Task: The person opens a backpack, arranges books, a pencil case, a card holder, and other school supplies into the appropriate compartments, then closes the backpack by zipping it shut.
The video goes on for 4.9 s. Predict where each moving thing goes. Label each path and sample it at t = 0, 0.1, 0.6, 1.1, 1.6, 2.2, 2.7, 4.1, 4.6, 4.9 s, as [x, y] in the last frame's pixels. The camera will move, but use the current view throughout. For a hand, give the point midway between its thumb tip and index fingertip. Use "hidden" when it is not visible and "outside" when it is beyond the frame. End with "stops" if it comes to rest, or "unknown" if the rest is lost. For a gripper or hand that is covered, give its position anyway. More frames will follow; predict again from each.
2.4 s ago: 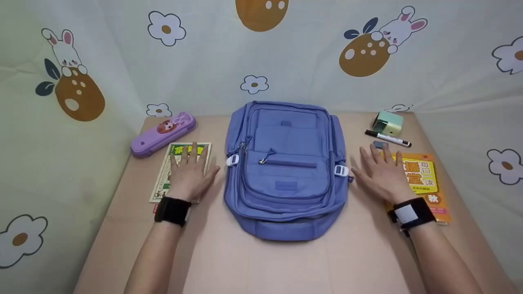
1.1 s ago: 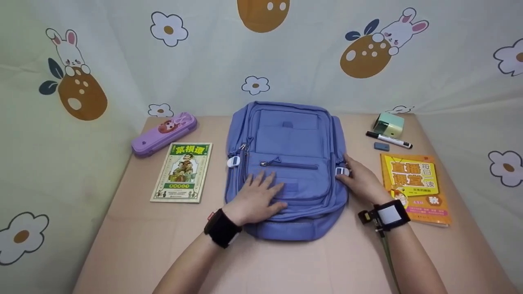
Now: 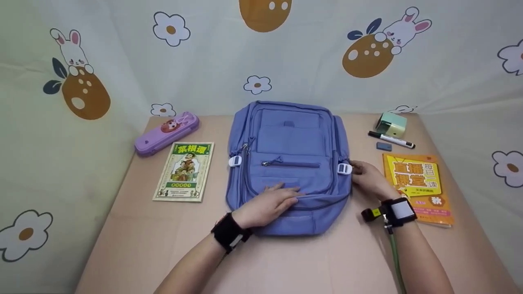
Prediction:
left hand: [297, 199] [296, 198] [295, 199] [297, 202] [301, 208] [301, 206] [289, 212] [270, 211] [263, 204] [264, 204]
right hand: [343, 171] [343, 172] [347, 170] [350, 178] [352, 193] [346, 210] [343, 212] [317, 226] [306, 226] [285, 223]

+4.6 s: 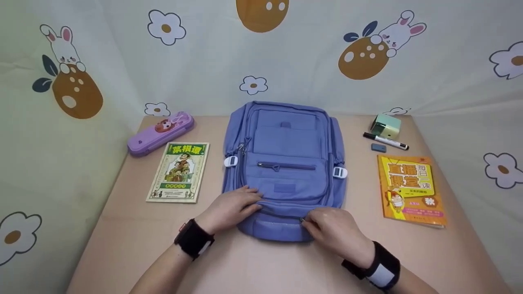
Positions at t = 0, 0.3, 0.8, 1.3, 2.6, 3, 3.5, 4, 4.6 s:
left hand: [259, 205] [260, 206] [259, 204] [263, 209] [267, 223] [255, 222] [246, 220] [248, 221] [220, 212]
right hand: [302, 227] [281, 225] [285, 214] [293, 215] [283, 216] [285, 213] [283, 215] [268, 213] [272, 213]

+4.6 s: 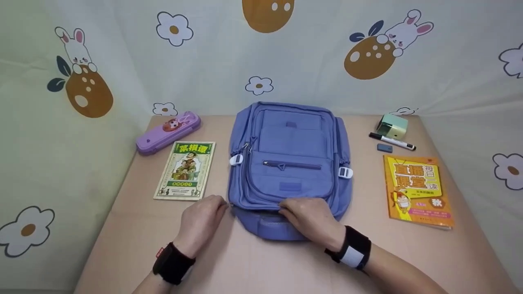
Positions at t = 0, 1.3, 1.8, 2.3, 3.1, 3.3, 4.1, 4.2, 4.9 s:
left hand: [225, 210] [219, 196] [222, 179] [224, 165] [247, 184] [255, 203] [254, 173] [254, 170] [255, 160]
right hand: [277, 212] [261, 214] [261, 213] [261, 213] [275, 217] [294, 216] [311, 174] [313, 171] [323, 165]

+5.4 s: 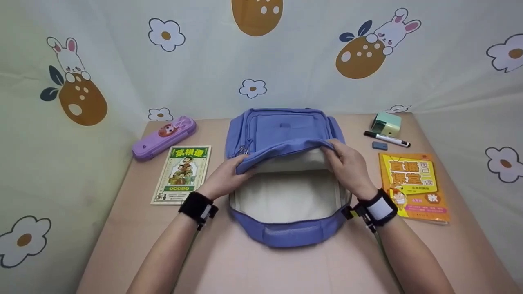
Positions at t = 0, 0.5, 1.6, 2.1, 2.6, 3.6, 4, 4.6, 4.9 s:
orange and yellow book: [413, 186] [413, 186] [400, 186] [399, 186] [399, 187] [396, 185] [395, 185] [401, 176] [400, 160]
left hand: [255, 167] [255, 156] stops
right hand: [320, 149] [329, 147] [400, 183] [403, 187] [403, 186] [401, 182] [401, 184] [415, 166] [417, 153]

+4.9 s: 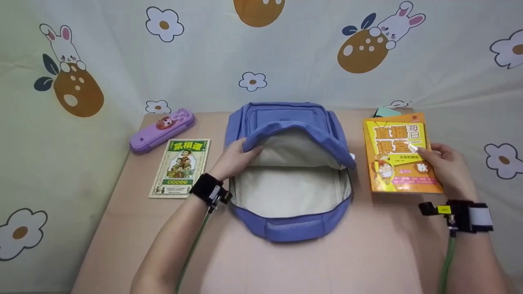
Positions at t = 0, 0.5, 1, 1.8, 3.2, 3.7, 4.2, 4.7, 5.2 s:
orange and yellow book: [400, 155] [345, 181] [304, 215] [302, 178] [294, 172] stops
right hand: [417, 149] [358, 164] [308, 196] [312, 167] [312, 161] [316, 170] [337, 163] [343, 150] [339, 155]

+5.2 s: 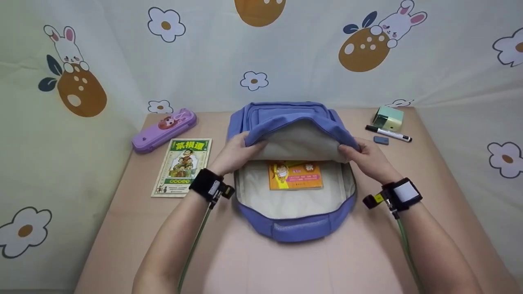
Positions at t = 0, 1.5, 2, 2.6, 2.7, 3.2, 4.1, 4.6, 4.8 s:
green and cream book: [181, 167] [181, 167] [183, 167] [183, 168] [182, 168] [187, 167] [201, 157] [273, 214] [276, 214]
left hand: [259, 147] [221, 141] [184, 175] [177, 182] [174, 179] [169, 179] [174, 159] [246, 203] [253, 206]
right hand: [341, 154] [334, 144] [336, 145] stops

